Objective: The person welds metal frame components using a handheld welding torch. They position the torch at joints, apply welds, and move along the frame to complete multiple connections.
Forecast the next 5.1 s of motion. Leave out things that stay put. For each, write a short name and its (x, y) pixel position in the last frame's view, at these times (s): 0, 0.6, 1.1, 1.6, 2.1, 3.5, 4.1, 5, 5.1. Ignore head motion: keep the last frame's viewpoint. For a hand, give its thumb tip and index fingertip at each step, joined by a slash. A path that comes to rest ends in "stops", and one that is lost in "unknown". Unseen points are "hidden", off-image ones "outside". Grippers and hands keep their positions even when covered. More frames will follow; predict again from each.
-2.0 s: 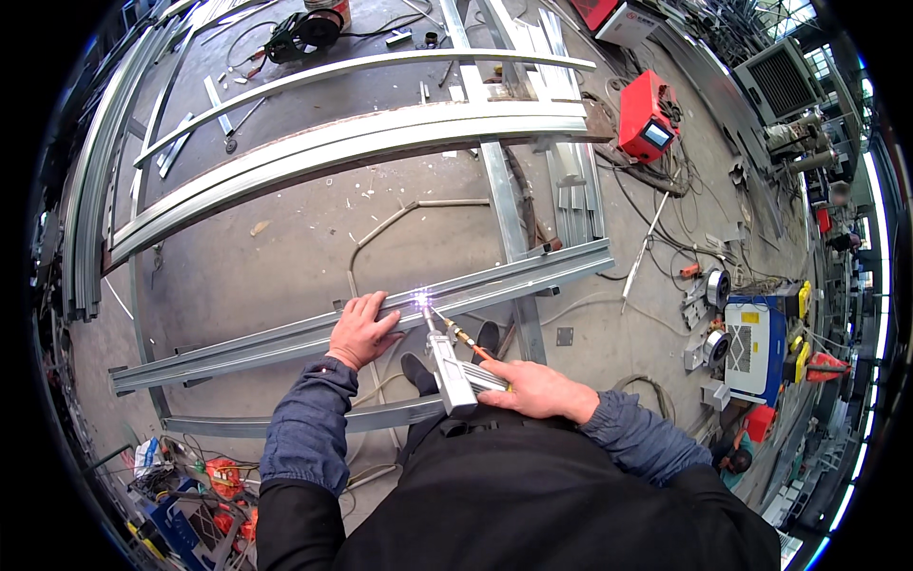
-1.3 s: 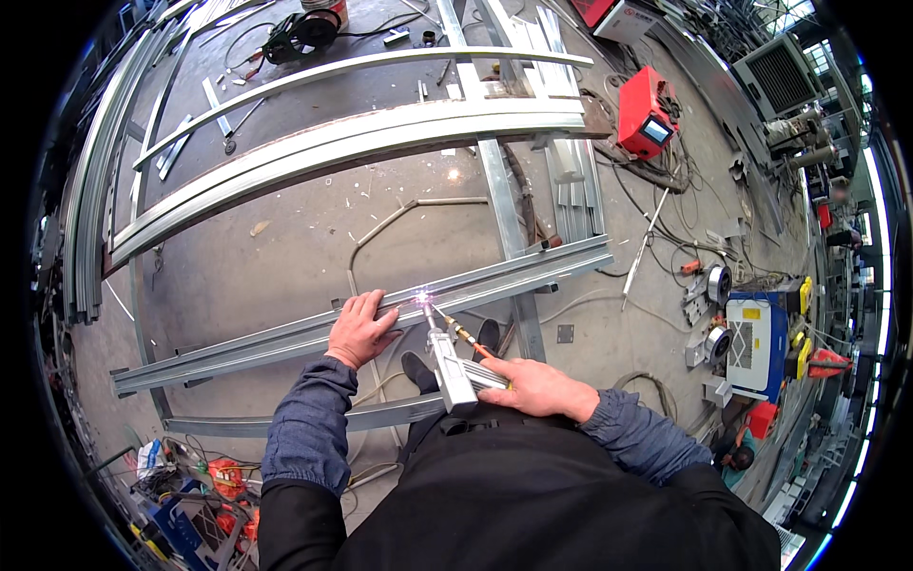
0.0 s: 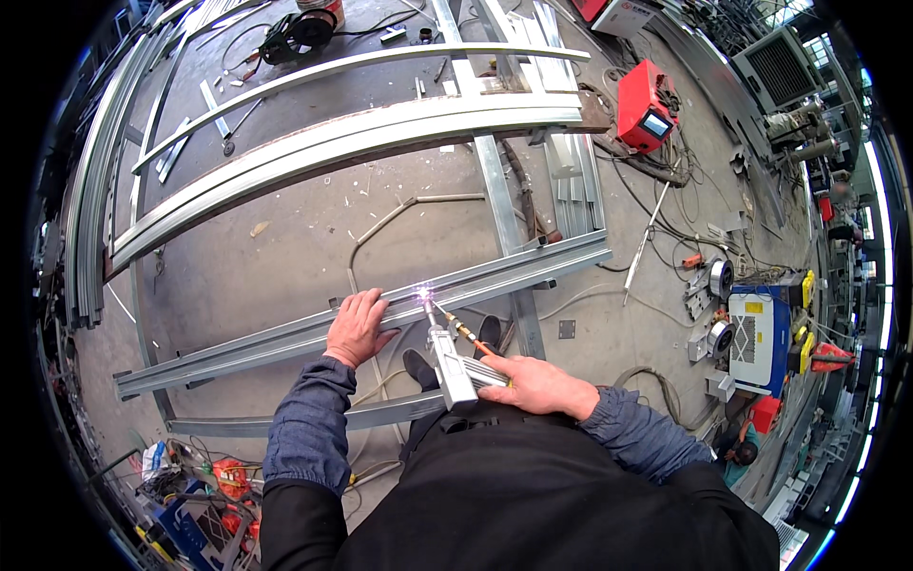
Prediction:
silver handheld welding torch: (455, 373) (456, 373) (457, 373) (498, 360) (488, 251) stops
right hand: (483, 394)/(484, 359) (485, 394)/(486, 358) (487, 393)/(487, 358) (531, 378)/(511, 347) (514, 248)/(525, 269) (501, 235)/(509, 256) (509, 241)/(508, 262) (506, 235)/(515, 256) (507, 234)/(518, 255)

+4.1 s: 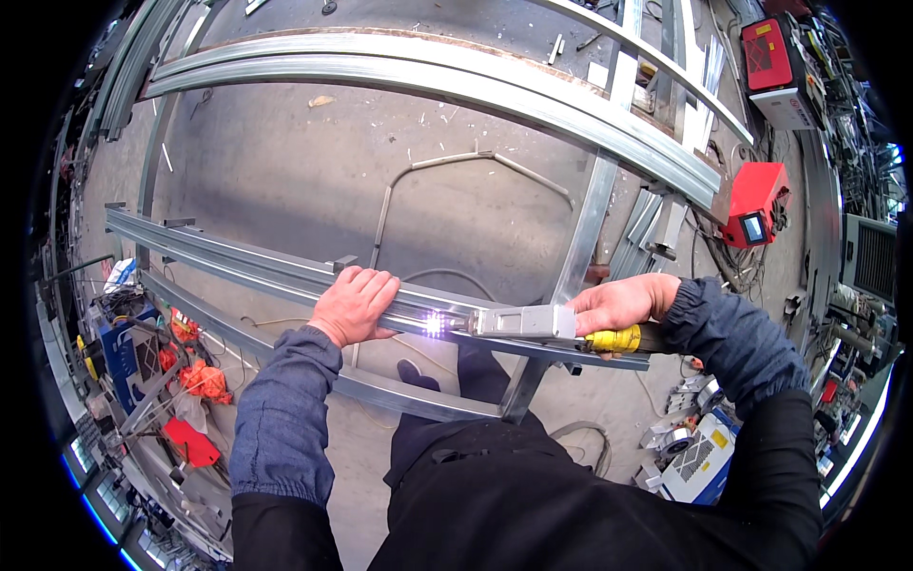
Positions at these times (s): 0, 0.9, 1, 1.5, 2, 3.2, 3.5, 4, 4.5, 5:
silver handheld welding torch: (534, 323) (535, 317) (535, 316) (539, 317) (541, 319) (547, 323) (560, 334) (626, 449) (628, 485) (628, 450)
left hand: (388, 328)/(396, 280) (391, 329)/(395, 279) (391, 329)/(396, 280) (390, 331)/(395, 280) (388, 330)/(395, 282) (389, 328)/(395, 279) (389, 328)/(395, 279) (392, 323)/(394, 280) (499, 377)/(527, 359) (547, 367)/(580, 343)
right hand: (567, 332)/(551, 340) (569, 325)/(563, 343) (570, 325)/(566, 344) (571, 327)/(562, 343) (574, 328)/(566, 343) (578, 334)/(572, 347) (592, 351)/(581, 358) (617, 482)/(613, 448) (623, 511)/(637, 480) (633, 476)/(635, 446)

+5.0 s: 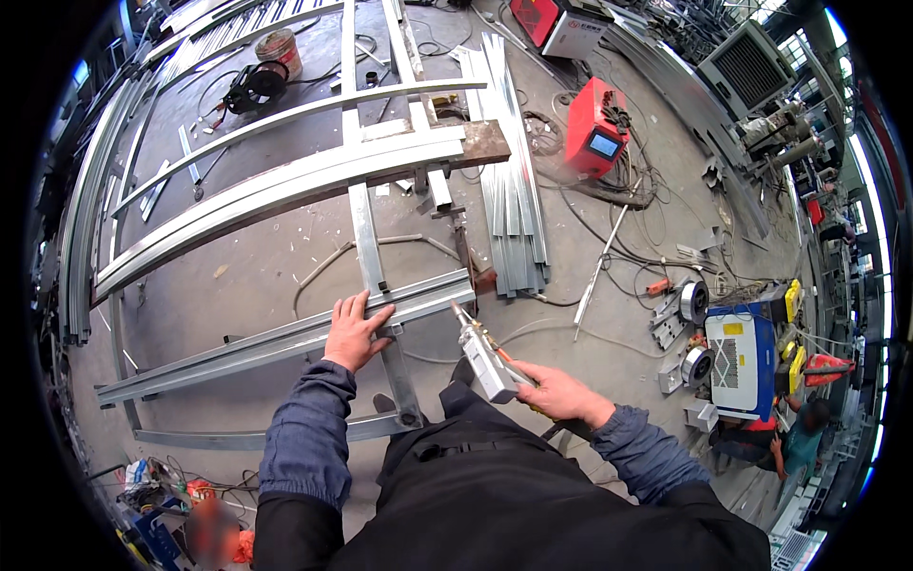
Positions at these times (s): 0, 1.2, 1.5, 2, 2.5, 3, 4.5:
silver handheld welding torch: (488, 367) (478, 347) (478, 347) (480, 346) stops
right hand: (512, 388)/(503, 362) (502, 367)/(496, 347) stops

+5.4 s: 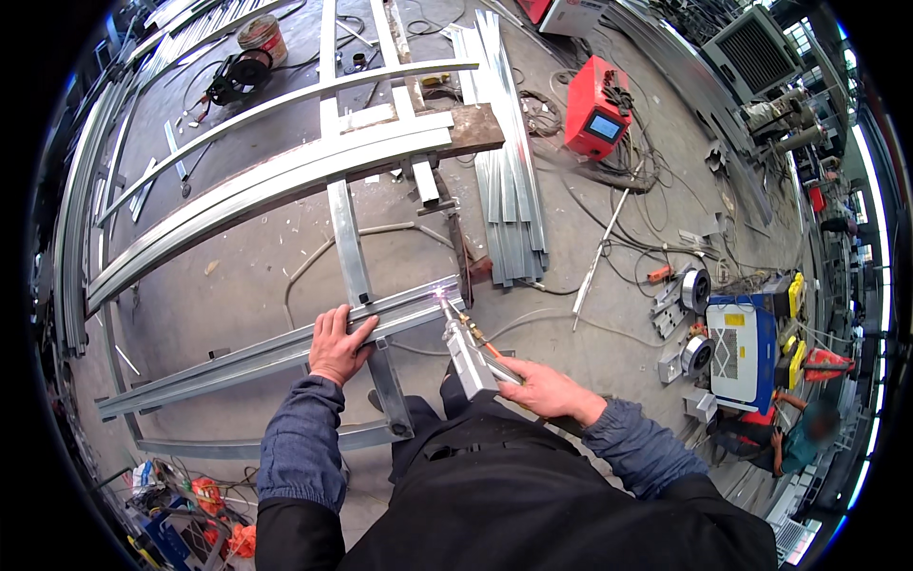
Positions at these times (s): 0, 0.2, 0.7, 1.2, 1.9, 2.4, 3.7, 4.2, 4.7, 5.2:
silver handheld welding torch: (471, 364) (471, 366) (561, 369) (419, 392) (475, 289) hidden hidden (463, 207) (476, 224) (472, 232)
left hand: (368, 350)/(375, 317) (368, 350)/(375, 318) (367, 347)/(372, 317) (499, 479)/(521, 437) (595, 312)/(593, 282) (655, 253)/(652, 228) (589, 227)/(582, 201) (603, 222)/(586, 203) (563, 217)/(569, 209) (555, 215)/(567, 205)
right hand: (496, 387)/(490, 362) (496, 389)/(491, 364) (565, 410)/(554, 366) (515, 496)/(468, 398) (489, 327)/(458, 260) (522, 283)/(483, 245) (447, 231)/(436, 187) (488, 223)/(472, 220) (488, 240)/(474, 241) (490, 243)/(476, 245)

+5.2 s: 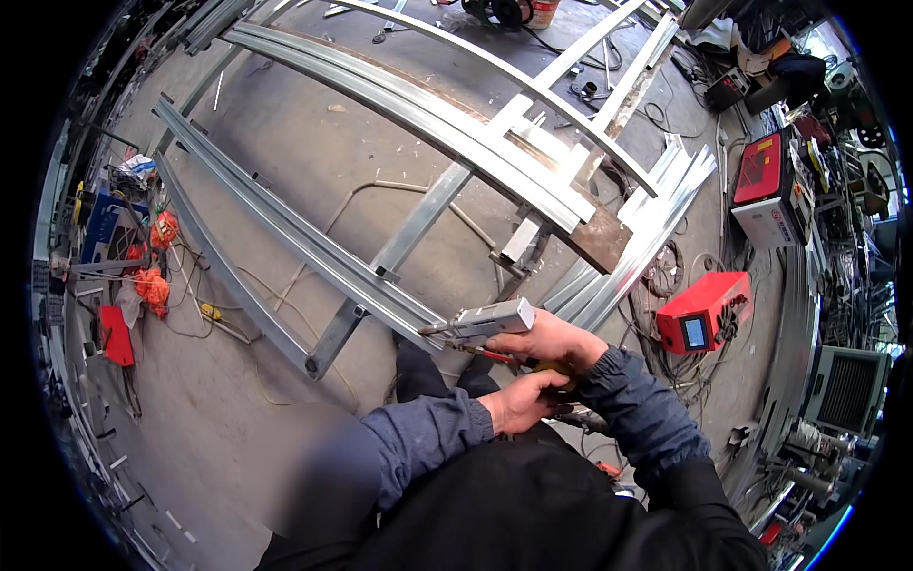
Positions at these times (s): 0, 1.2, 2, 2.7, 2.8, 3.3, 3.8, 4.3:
right hand: (493, 346)/(487, 334) (492, 353)/(485, 333) (495, 357)/(486, 334) (498, 360)/(490, 336) (499, 360)/(491, 337) (507, 359)/(499, 336) (492, 356)/(485, 333) (488, 354)/(482, 333)

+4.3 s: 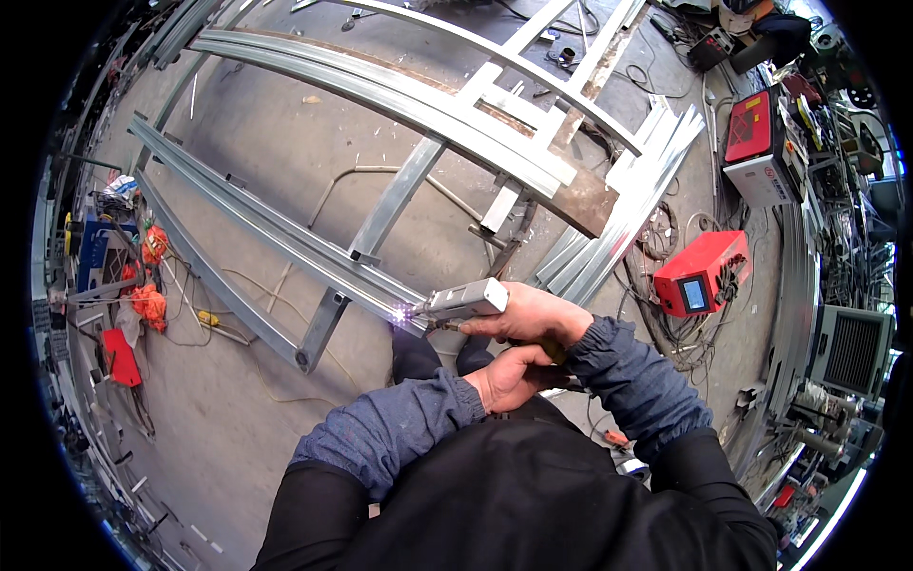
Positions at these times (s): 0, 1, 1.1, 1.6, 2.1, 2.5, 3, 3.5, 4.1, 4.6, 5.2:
silver handheld welding torch: (471, 301) (476, 307) (477, 308) (483, 318) (432, 320) (263, 365) (219, 337) (255, 336) (273, 315) hidden hidden
long galvanized steel channel rail: (254, 226) (254, 226) (254, 226) (254, 226) (254, 226) (254, 226) (254, 226) (254, 226) (254, 226) (330, 238) (327, 231)
left hand: (551, 361)/(576, 350) (554, 363)/(580, 353) (554, 365)/(580, 354) (562, 370)/(585, 364) (508, 387)/(523, 359) (342, 364)/(365, 347) (231, 410)/(238, 386) (184, 395)/(187, 371) (232, 275)/(248, 232) (298, 269)/(329, 230) (299, 262)/(315, 232)
right hand: (467, 332)/(461, 310) (473, 339)/(467, 312) (474, 340)/(465, 313) (478, 346)/(472, 317) (544, 389)/(515, 345) (445, 423)/(446, 404) (279, 356)/(306, 345) (293, 343)/(305, 340) (354, 312)/(349, 309) (426, 325)/(425, 282) (430, 309)/(428, 280)

